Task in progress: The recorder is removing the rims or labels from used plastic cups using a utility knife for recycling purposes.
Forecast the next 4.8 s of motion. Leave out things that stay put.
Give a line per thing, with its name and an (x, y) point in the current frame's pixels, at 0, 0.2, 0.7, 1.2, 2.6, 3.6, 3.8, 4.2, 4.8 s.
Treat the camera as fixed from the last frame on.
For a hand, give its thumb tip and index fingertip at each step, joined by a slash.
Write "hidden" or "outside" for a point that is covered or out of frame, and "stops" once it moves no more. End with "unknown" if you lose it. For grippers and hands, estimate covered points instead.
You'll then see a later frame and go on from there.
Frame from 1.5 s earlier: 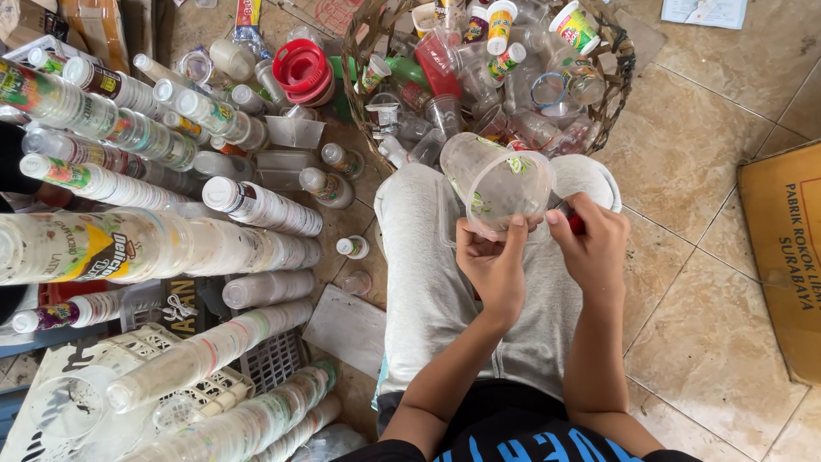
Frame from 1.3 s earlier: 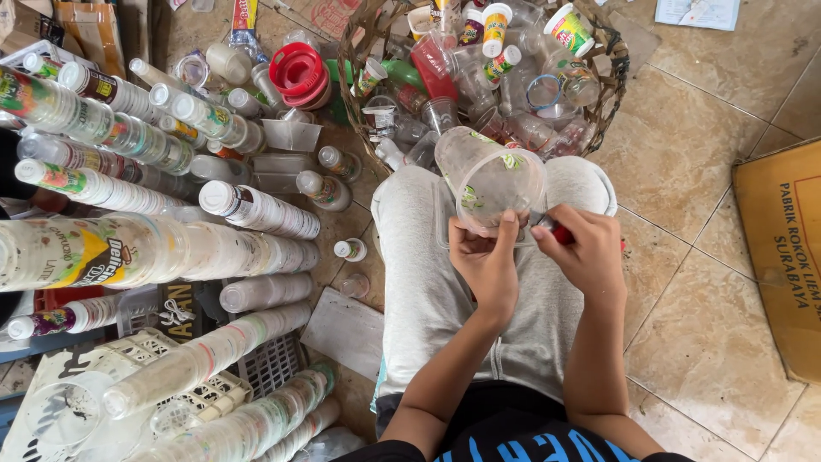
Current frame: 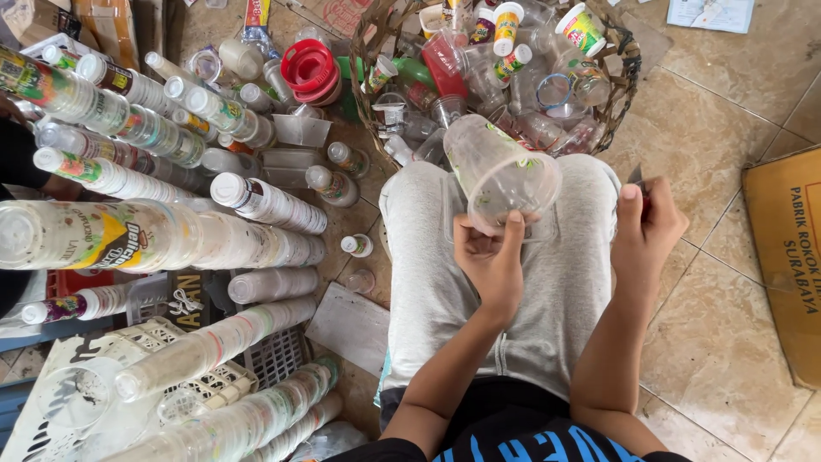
clear plastic cup with green leaf print: (500, 173) (518, 170) (517, 176) (544, 185) (542, 195) (520, 166) (537, 136) (514, 156) (379, 157)
red utility knife: (640, 200) (625, 217) (583, 243) (578, 246) (617, 234) (597, 233) (594, 229) (566, 239) (572, 213)
left hand: (515, 219)/(497, 225) (519, 212)/(499, 213) (504, 207)/(503, 182) (535, 217)/(544, 198) (504, 203)/(507, 181) (488, 203)/(479, 188) (501, 192)/(492, 179) (504, 219)/(484, 165) (400, 213)/(391, 180)
right hand: (628, 181)/(631, 207) (609, 205)/(612, 219) (553, 223)/(566, 204) (548, 219)/(553, 208) (630, 224)/(639, 197) (559, 215)/(567, 209) (563, 193)/(568, 196) (566, 211)/(539, 213) (540, 196)/(539, 196)

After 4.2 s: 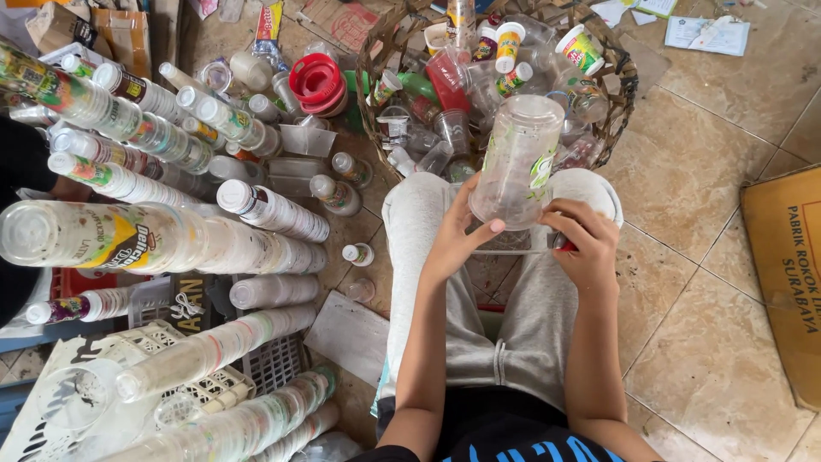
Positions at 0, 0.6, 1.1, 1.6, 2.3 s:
clear plastic cup with green leaf print: (516, 163) (385, 162) (265, 292) (162, 316) (58, 220)
red utility knife: (566, 244) (572, 219) (544, 202) (557, 196) (566, 204)
left hand: (505, 224)/(487, 172) (405, 216)/(397, 184) (312, 326)/(303, 274) (254, 299)/(158, 331) (143, 189)/(38, 236)
right hand: (566, 217)/(540, 218) (540, 201)/(540, 202) (512, 187)/(513, 179) (529, 174)/(528, 176) (539, 185)/(535, 183)

